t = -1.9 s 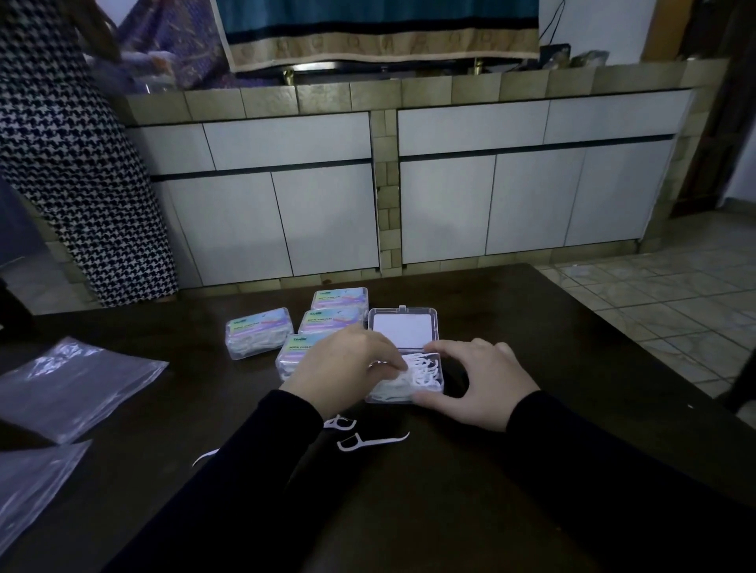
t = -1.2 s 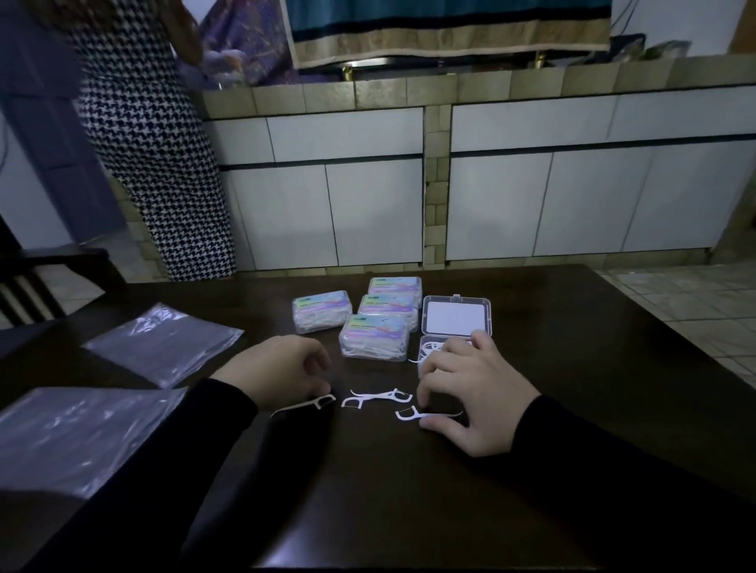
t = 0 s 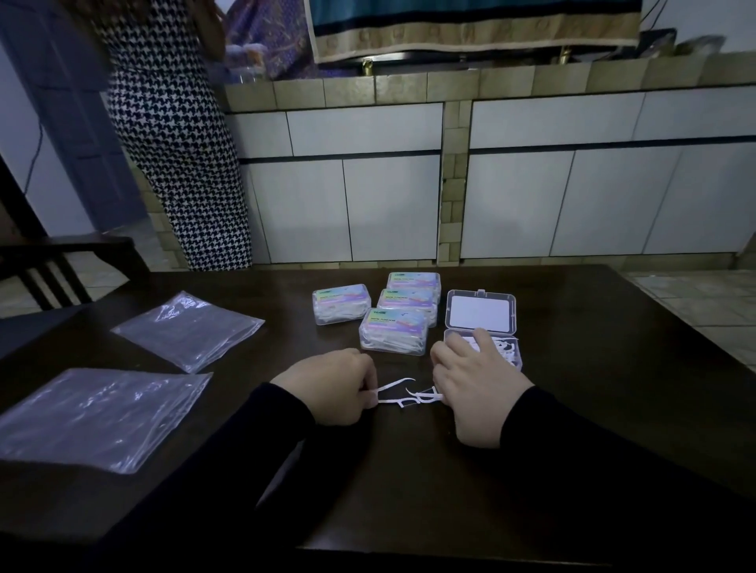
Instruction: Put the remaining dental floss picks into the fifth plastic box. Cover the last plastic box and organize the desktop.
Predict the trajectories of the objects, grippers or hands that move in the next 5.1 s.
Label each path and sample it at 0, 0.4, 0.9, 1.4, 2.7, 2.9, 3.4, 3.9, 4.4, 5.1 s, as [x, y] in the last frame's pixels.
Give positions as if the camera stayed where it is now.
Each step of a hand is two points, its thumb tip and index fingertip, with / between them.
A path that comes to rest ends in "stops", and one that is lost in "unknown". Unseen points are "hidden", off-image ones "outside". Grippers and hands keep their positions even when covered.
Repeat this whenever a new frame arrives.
clear plastic floss box with pastel label: [490, 350] [490, 350] [490, 350] [490, 350] [489, 351] [487, 351] [484, 354] [484, 353] [481, 354] [465, 353]
white dental floss pick: [392, 402] [396, 406] [410, 403] [441, 353] hidden hidden hidden hidden hidden hidden
white dental floss pick: [430, 399] [431, 367] hidden hidden hidden hidden hidden hidden hidden hidden
white dental floss pick: [391, 385] [390, 390] [410, 396] [432, 346] hidden hidden hidden hidden hidden hidden
white dental floss pick: [424, 393] [426, 361] hidden hidden hidden hidden hidden hidden hidden hidden
left hand: [380, 394]/[375, 388] [387, 407]/[397, 379] [401, 395]/[392, 384] [434, 351]/[424, 360] [452, 346]/[449, 339] [440, 354]/[441, 350] [466, 330]/[463, 298] [474, 327]/[481, 315] [472, 373]/[477, 354] [357, 315]/[366, 294]
right hand: [436, 399]/[432, 362] [456, 392]/[456, 361] [472, 331]/[467, 316] [470, 336]/[468, 333] [484, 367]/[500, 321] [483, 367]/[499, 321] [482, 370]/[497, 315] [485, 368]/[507, 300] [484, 367]/[494, 319] [429, 338]/[436, 302]

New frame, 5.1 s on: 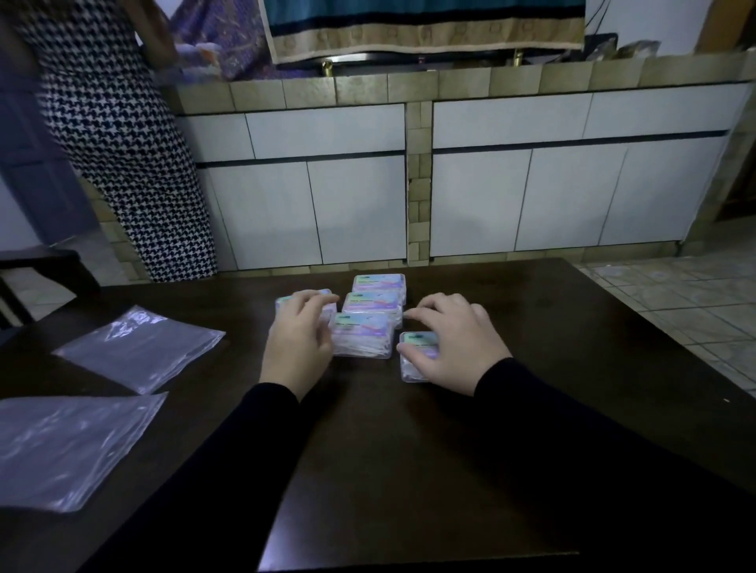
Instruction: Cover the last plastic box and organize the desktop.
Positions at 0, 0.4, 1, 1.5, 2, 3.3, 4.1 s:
clear plastic floss box with pastel label: [304, 307] [306, 307] [247, 288] [256, 278] stops
clear plastic floss box with pastel label: [361, 334] [333, 328] [279, 285] [291, 273] [292, 273] [301, 274] [301, 274]
clear plastic floss box with pastel label: [373, 305] [373, 305] [373, 305] [373, 305] [373, 305] [293, 306] [266, 296]
clear plastic floss box with pastel label: [379, 285] [379, 285] [379, 285] [379, 285] [379, 285] [351, 286] [350, 274]
left hand: [321, 322]/[330, 300] [299, 317]/[308, 299] [235, 293]/[245, 288] [249, 279]/[257, 275] [258, 282]/[258, 257] [287, 314]/[295, 304] [254, 303]/[264, 293]
right hand: [393, 340]/[399, 304] [347, 343]/[349, 319] [312, 296]/[305, 280] [317, 281]/[308, 265] [307, 277]/[307, 253] [361, 288]/[354, 273] [358, 280]/[356, 274]

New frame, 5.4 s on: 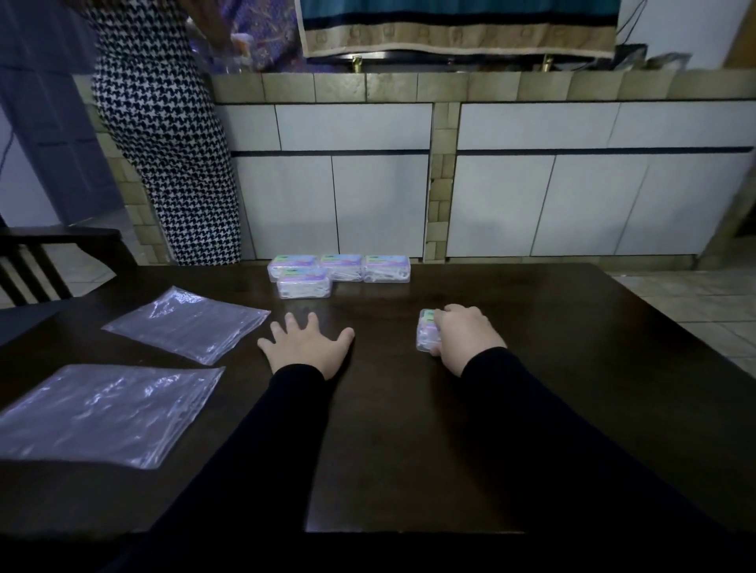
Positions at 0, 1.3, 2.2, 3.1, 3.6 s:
clear plastic floss box with pastel label: [437, 331] [352, 283] [352, 284] [352, 284] hidden
clear plastic bag: [187, 324] [187, 324] [187, 324] [168, 356] outside
clear plastic bag: [109, 412] [109, 412] [109, 412] [117, 393] outside
left hand: [350, 327]/[310, 312] [345, 325]/[311, 311] [211, 347]/[151, 327] [51, 367]/[75, 328] outside
right hand: [435, 343]/[437, 316] [348, 292]/[349, 277] [222, 313]/[231, 296] [171, 340]/[186, 377] outside

